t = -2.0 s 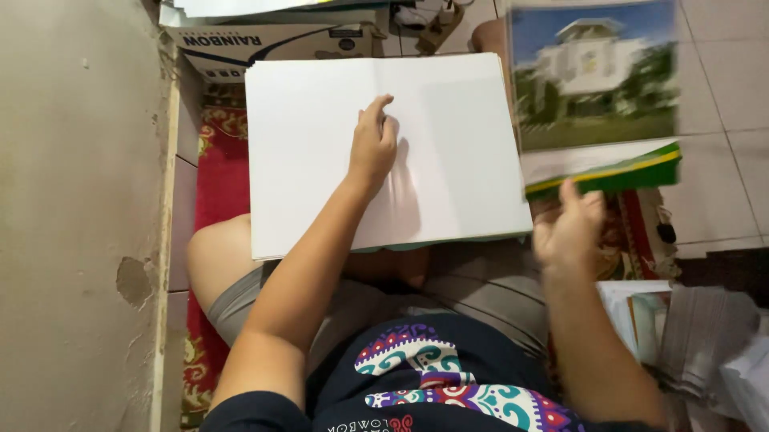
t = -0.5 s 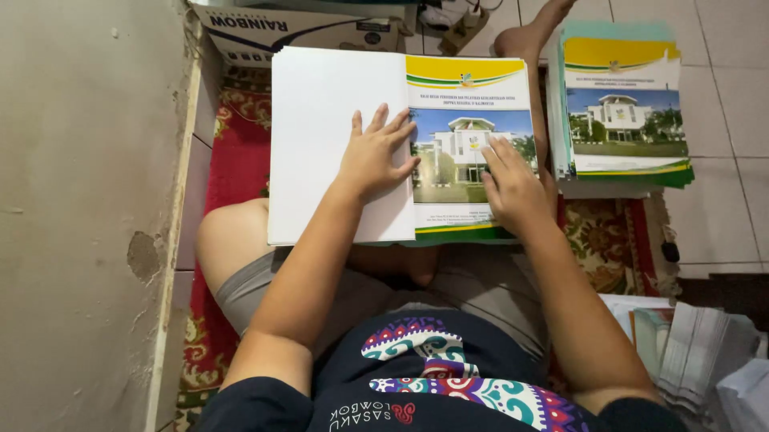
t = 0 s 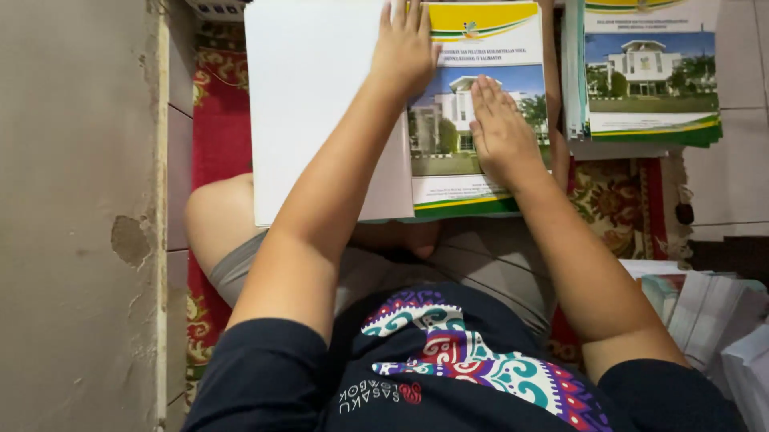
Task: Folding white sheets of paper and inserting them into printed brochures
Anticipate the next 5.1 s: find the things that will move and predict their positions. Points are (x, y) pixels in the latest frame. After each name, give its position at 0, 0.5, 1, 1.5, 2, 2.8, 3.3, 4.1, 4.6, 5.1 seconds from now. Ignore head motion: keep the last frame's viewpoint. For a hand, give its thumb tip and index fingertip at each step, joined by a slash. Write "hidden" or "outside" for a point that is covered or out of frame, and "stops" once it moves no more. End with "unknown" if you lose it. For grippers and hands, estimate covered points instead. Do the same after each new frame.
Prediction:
printed brochure folder with white inside: (478, 110) (479, 113) (476, 116) (477, 117) (466, 117) (477, 116) (478, 111) (485, 85) (406, 110) (401, 115)
left hand: (444, 42)/(426, 2) (490, 259)/(499, 218) outside (428, 104)/(410, 68) (422, 108)/(403, 71) (428, 11)/outside (433, 157)/(436, 115) (413, 170)/(412, 132) (148, 137)/(163, 69) (398, 140)/(388, 101)
right hand: (471, 121)/(473, 83) (473, 125)/(473, 88) (477, 125)/(481, 84) (465, 125)/(472, 88) (469, 29)/outside (533, 158)/(556, 129) (536, 154)/(557, 127) (476, 117)/(453, 92) (403, 175)/(407, 134) (408, 169)/(403, 131)

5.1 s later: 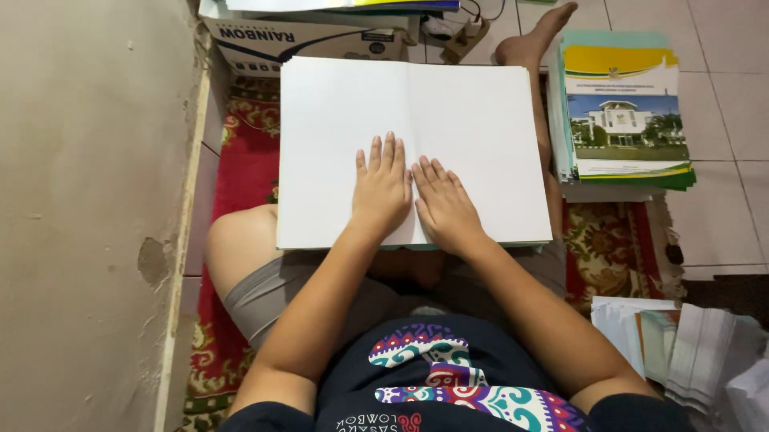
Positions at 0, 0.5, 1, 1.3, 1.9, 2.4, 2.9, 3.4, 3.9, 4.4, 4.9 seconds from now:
left hand: (409, 175)/(401, 142) (400, 176)/(395, 143) (400, 175)/(392, 142) (398, 172)/(389, 140) (428, 138)/(412, 105) (415, 131)/(401, 100) (396, 166)/(387, 134) (389, 162)/(378, 129) (430, 186)/(415, 151) (437, 78)/(426, 52) (405, 158)/(397, 127)
right hand: (417, 201)/(413, 168) (404, 131)/(407, 101) (401, 126)/(405, 94) (397, 101)/(405, 71) (452, 149)/(464, 118) (453, 146)/(465, 115) (406, 176)/(408, 140) (422, 66)/(439, 40) (473, 144)/(482, 126) (475, 138)/(483, 120) (461, 150)/(476, 123)

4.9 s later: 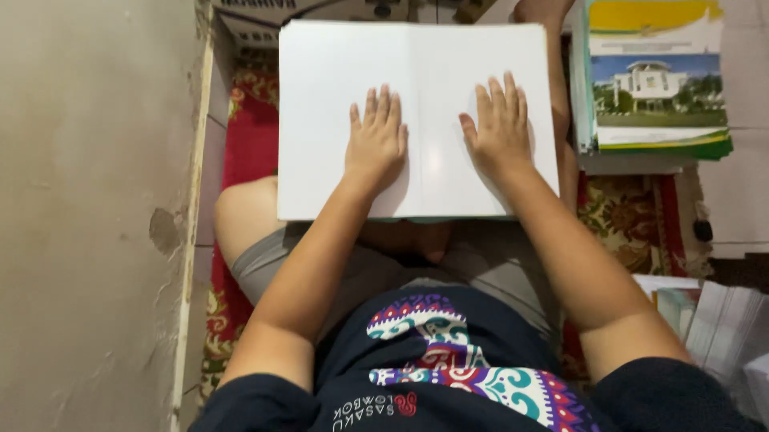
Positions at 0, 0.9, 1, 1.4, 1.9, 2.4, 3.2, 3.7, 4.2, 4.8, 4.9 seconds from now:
printed brochure folder with white inside: (418, 120) (400, 107) (406, 111) (418, 78) (428, 108) (441, 81) (461, 113) (473, 82) (490, 118) (473, 84) (469, 79)
printed brochure folder with white inside: (656, 77) (656, 77) (656, 77) (656, 77) (656, 77) (656, 77) (656, 77) (656, 77) (656, 77) (656, 77) (658, 101)
left hand: (404, 127)/(395, 93) (401, 121)/(394, 88) (403, 122)/(396, 89) (399, 123)/(394, 89) (400, 123)/(394, 91) (436, 50)/(414, 20) (426, 183)/(432, 150) (419, 39)/(408, 9) (418, 123)/(421, 85) (414, 120)/(415, 83) (414, 119)/(415, 82)
right hand: (463, 116)/(479, 87) (411, 151)/(415, 113) (411, 162)/(416, 123) (445, 48)/(464, 17) (493, 140)/(522, 109) (494, 146)/(524, 113) (494, 147)/(522, 114) (497, 142)/(528, 106) (520, 159)/(546, 131) (594, 156)/(611, 142) (598, 152)/(610, 145)

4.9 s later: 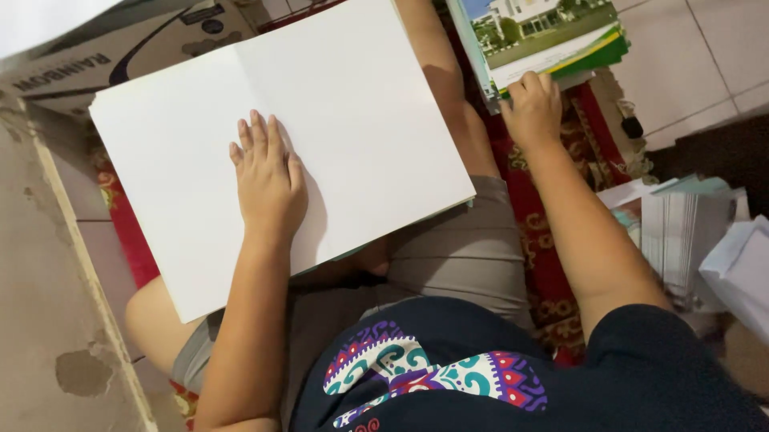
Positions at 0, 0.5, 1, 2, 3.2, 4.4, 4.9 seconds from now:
printed brochure folder with white inside: (279, 154) (255, 173) (187, 199) stops
printed brochure folder with white inside: (543, 26) outside (375, 94) (350, 130) (357, 133) (370, 123) (364, 126)
left hand: (288, 160)/(271, 118) (282, 158)/(265, 119) (292, 154)/(277, 120) (302, 161)/(280, 126) (298, 150)/(284, 114) (294, 60)/(273, 24) (332, 174)/(299, 137)
right hand: (504, 101)/(512, 91) (492, 25)/(493, 54) (476, 100)/(480, 80) (380, 137)/(374, 113) (365, 140)/(368, 111) (383, 149)/(390, 101) (387, 148)/(395, 103)

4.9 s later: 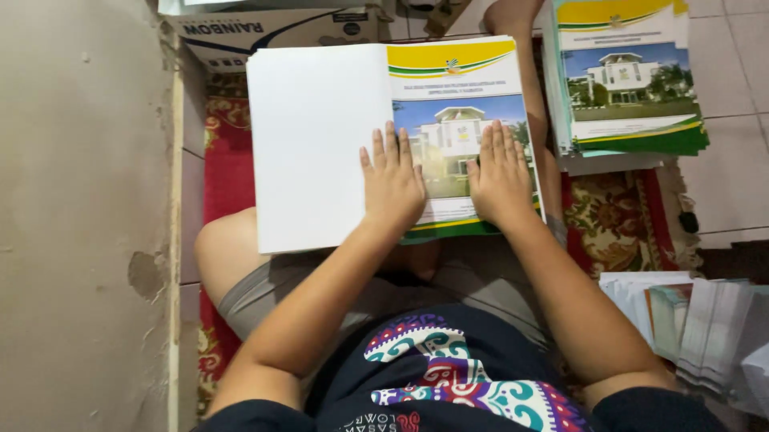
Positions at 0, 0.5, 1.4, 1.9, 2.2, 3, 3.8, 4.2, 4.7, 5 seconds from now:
printed brochure folder with white inside: (460, 138) (459, 142) (460, 137) (458, 136) (459, 136) (459, 132) (458, 130) (463, 112) (382, 140) (392, 140)
left hand: (419, 170)/(402, 132) (412, 173)/(395, 140) (419, 53)/(405, 25) (420, 197)/(421, 165) (406, 211)/(401, 152) (406, 202)/(401, 152) (406, 201)/(400, 152) (405, 194)/(398, 150) (268, 171)/(327, 138) (354, 192)/(337, 125)
right hand: (468, 164)/(487, 130) (386, 44)/(399, 12) (491, 160)/(516, 128) (490, 160)/(514, 129) (521, 153)/(550, 132) (522, 157)/(534, 145) (529, 148)/(526, 131) (512, 146)/(505, 120) (380, 196)/(387, 153) (382, 199)/(388, 158)

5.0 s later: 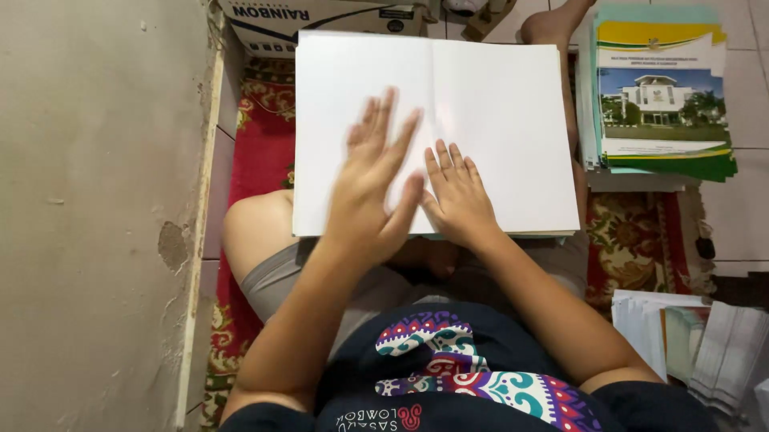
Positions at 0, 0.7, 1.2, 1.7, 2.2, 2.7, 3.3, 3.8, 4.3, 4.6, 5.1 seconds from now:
left hand: (415, 178)/(407, 110) (412, 148)/(403, 114) (412, 149)/(404, 117) (410, 150)/(404, 118) (450, 144)/(426, 109) (445, 69)/(433, 35) (411, 169)/(398, 133) (406, 166)/(393, 128) (455, 139)/(448, 106) (453, 59)/(440, 28) (432, 150)/(425, 116)
right hand: (418, 192)/(427, 153) (415, 64)/(426, 33) (421, 155)/(428, 119) (440, 69)/(457, 42) (502, 112)/(528, 90) (502, 108)/(532, 83) (422, 158)/(426, 121) (459, 61)/(487, 33) (504, 116)/(541, 89) (507, 113)/(543, 89) (498, 124)/(526, 89)

